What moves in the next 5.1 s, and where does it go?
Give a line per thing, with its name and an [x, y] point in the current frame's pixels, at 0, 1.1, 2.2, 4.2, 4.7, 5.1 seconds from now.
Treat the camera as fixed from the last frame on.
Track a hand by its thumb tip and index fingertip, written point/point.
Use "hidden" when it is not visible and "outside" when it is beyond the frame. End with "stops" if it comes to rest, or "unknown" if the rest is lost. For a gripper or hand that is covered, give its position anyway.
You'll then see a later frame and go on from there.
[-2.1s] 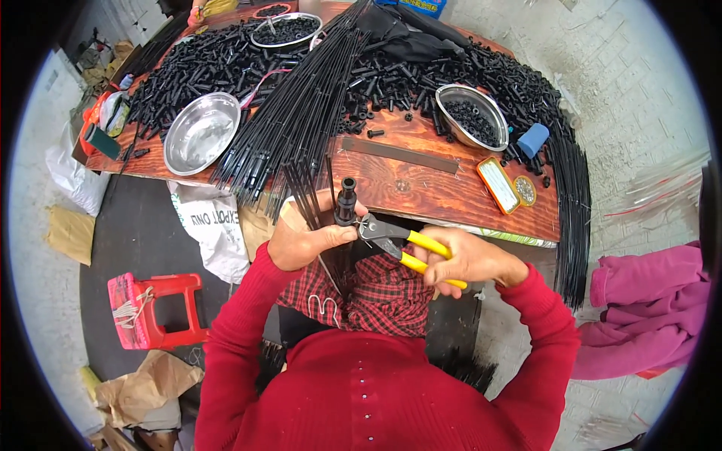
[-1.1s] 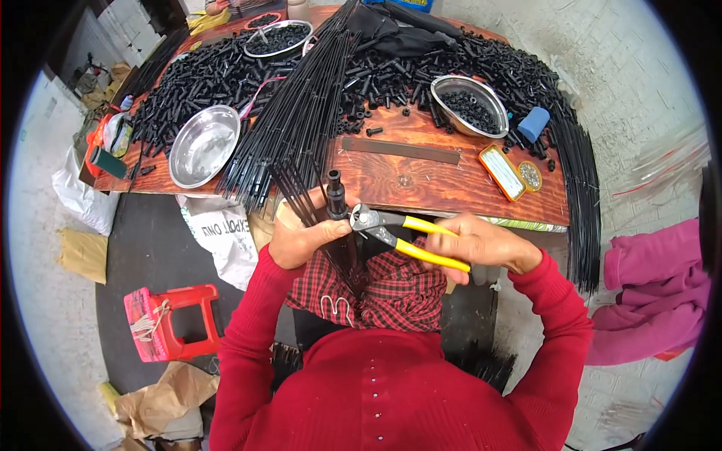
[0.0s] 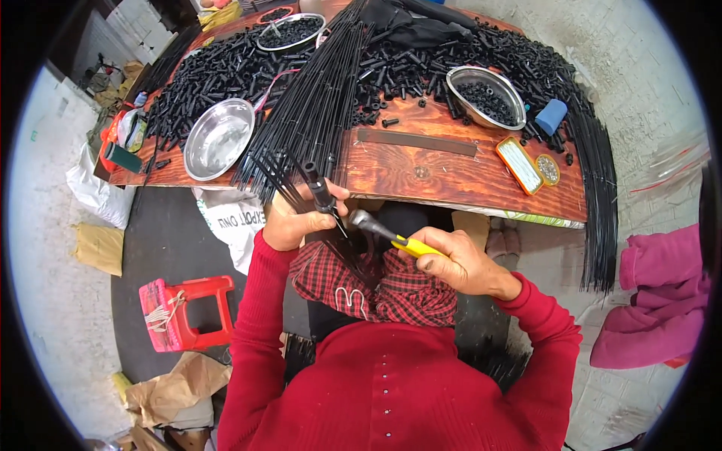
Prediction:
yellow-handled pliers: [402, 241] [312, 218] [339, 193] [407, 219] stops
black umbrella rib assembly with runner: [329, 214] [277, 233] [314, 216] [347, 209] [345, 210] [340, 216]
left hand: [333, 225]/[340, 193] [259, 232]/[266, 164] [305, 220]/[311, 186] [360, 213]/[362, 193] [357, 218]/[361, 195] [354, 223]/[355, 194]
right hand: [415, 265]/[407, 252] [294, 244]/[311, 226] [326, 215]/[339, 210] [417, 232]/[405, 226] [413, 230]/[406, 213] [410, 232]/[407, 237]

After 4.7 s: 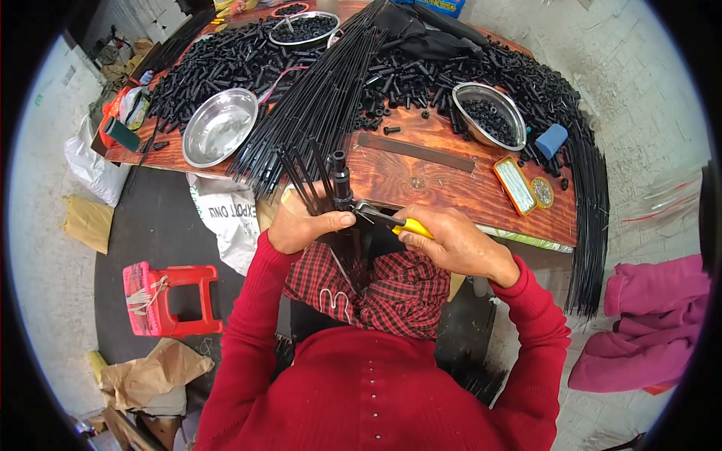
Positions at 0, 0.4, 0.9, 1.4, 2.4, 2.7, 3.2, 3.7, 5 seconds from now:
yellow-handled pliers: [399, 224] [398, 227] [387, 234] [393, 256] [397, 228] [398, 249] [399, 233] [388, 256] [390, 240]
black umbrella rib assembly with runner: [338, 212] [333, 217] [331, 217] [331, 224] [330, 214] [334, 222] [331, 217] [326, 224] [328, 216]
left hand: [350, 221]/[356, 199] [346, 225]/[350, 197] [341, 222]/[346, 200] [343, 237]/[346, 212] [341, 228]/[348, 200] [344, 238]/[353, 210] [342, 237]/[350, 205] [337, 242]/[349, 212] [338, 230]/[349, 200]
right hand: [404, 238]/[399, 221] [401, 240]/[398, 245] [390, 246]/[386, 244] [398, 267]/[391, 283] [412, 260]/[427, 220] [428, 240]/[423, 289] [421, 246]/[427, 236] [416, 241]/[401, 295] [411, 256]/[394, 255]

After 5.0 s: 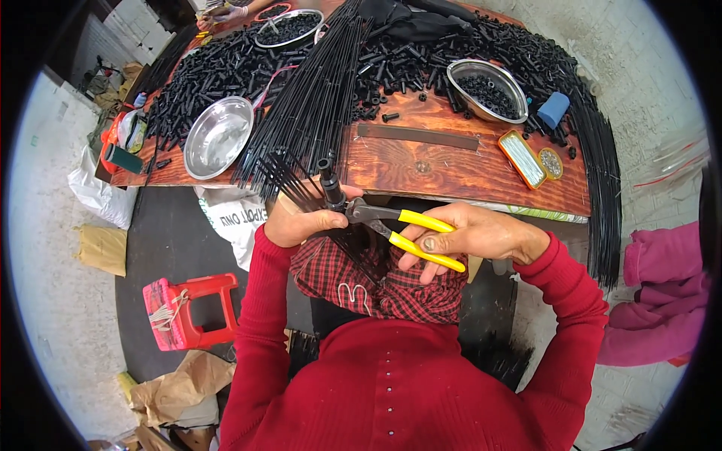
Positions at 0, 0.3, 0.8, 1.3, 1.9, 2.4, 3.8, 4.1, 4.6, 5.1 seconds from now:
yellow-handled pliers: [398, 228] [396, 226] [389, 227] [393, 230] [418, 232] [410, 231] [423, 215] [426, 217] [420, 224] [388, 222]
black umbrella rib assembly with runner: [334, 211] [332, 210] [328, 208] [331, 207] [337, 207] [317, 220] [351, 210] [351, 213] [347, 215] [336, 209]
left hand: [345, 223]/[353, 192] [342, 222]/[351, 192] [336, 219]/[344, 192] [339, 218]/[347, 189] [344, 213]/[349, 175] [318, 231]/[337, 176] [354, 222]/[359, 191] [358, 226]/[360, 193] [357, 229]/[355, 194] [338, 210]/[334, 180]
right hand: [421, 243]/[405, 243] [416, 240]/[404, 243] [404, 242]/[393, 245] [403, 238]/[400, 259] [425, 246]/[418, 250] [418, 247]/[415, 253] [434, 224]/[438, 244] [437, 225]/[443, 248] [429, 236]/[440, 255] [393, 240]/[402, 248]

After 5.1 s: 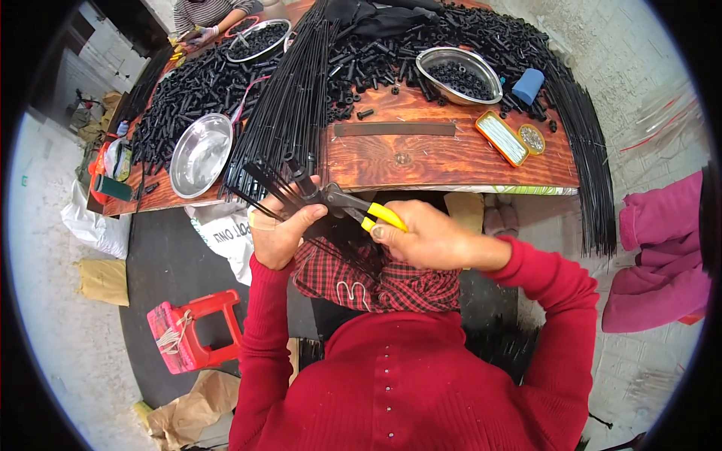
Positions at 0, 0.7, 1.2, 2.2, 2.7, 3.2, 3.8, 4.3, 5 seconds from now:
yellow-handled pliers: [369, 215] [419, 208] [530, 134] [529, 136] [526, 134] [532, 134] [549, 135] [538, 131] [524, 128]
black umbrella rib assembly with runner: [318, 210] [318, 204] [317, 206] [335, 195] [329, 192] [328, 193] [330, 195] [324, 205] [346, 203]
left hand: [320, 211]/[313, 182] [311, 204]/[316, 178] [316, 193]/[314, 173] [332, 197]/[333, 180] [338, 189]/[339, 171] [337, 190]/[338, 171] [339, 196]/[340, 176] [325, 197]/[324, 178] [348, 202]/[349, 178]
right hand: [376, 232]/[386, 239] [416, 225]/[417, 223] [528, 140]/[532, 137] [530, 140]/[528, 132] [530, 138]/[528, 130] [535, 139]/[537, 136] [544, 139]/[549, 140] [535, 136]/[538, 139] [517, 135]/[510, 147]

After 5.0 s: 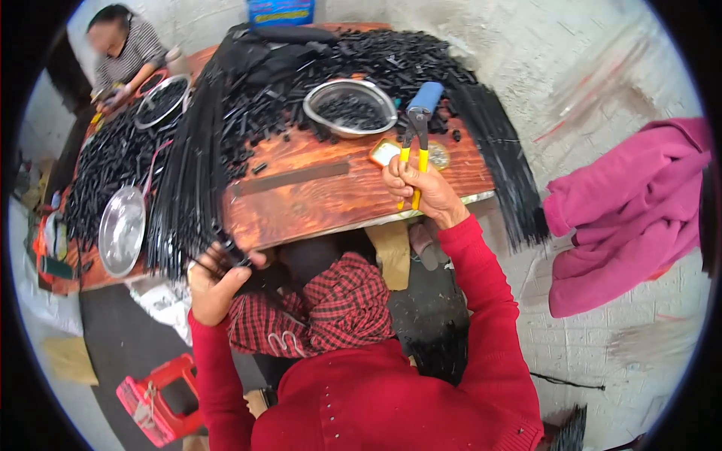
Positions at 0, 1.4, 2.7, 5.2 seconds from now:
yellow-handled pliers: [414, 154] [274, 224] [267, 230] [453, 132]
black umbrella rib assembly with runner: [245, 269] [249, 269] [243, 266] [229, 269]
left hand: [245, 269]/[245, 244] [257, 272]/[251, 241] [251, 266]/[247, 239] [227, 267]/[232, 239]
right hand: [406, 164]/[402, 177] [258, 248]/[265, 255] [257, 248]/[269, 249] [445, 139]/[447, 141]

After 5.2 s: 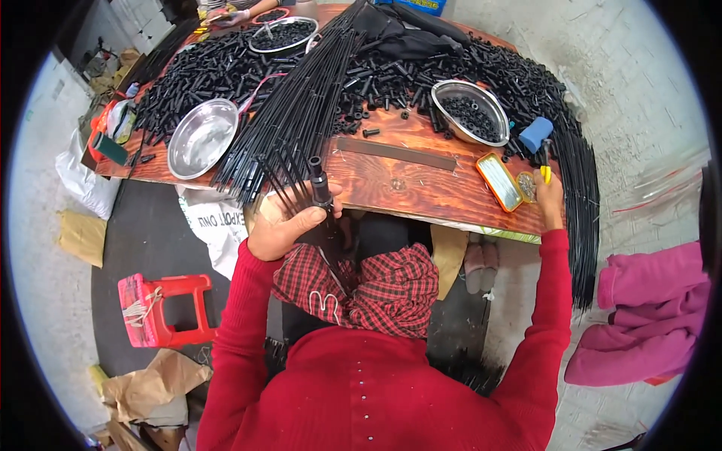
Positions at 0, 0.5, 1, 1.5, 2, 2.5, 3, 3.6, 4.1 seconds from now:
yellow-handled pliers: [546, 169] [377, 264] [374, 262] [375, 261] [370, 259] [344, 253] [341, 266] [347, 282] [352, 268]
black umbrella rib assembly with runner: [319, 214] [315, 226] [313, 228] [312, 228] [309, 226] [292, 222] [289, 228] [295, 235] [298, 233]
left hand: [323, 212]/[331, 188] [315, 229]/[329, 205] [316, 233]/[329, 209] [318, 234]/[329, 211] [315, 233]/[326, 210] [299, 226]/[306, 201] [294, 231]/[301, 206] [295, 238]/[312, 215] [299, 237]/[312, 211]
right hand: [537, 173]/[538, 175] [379, 277]/[370, 282] [377, 278]/[367, 286] [377, 275]/[373, 288] [370, 270]/[369, 287] [341, 263]/[339, 277] [338, 278]/[335, 294] [348, 297]/[336, 304] [356, 285]/[342, 290]

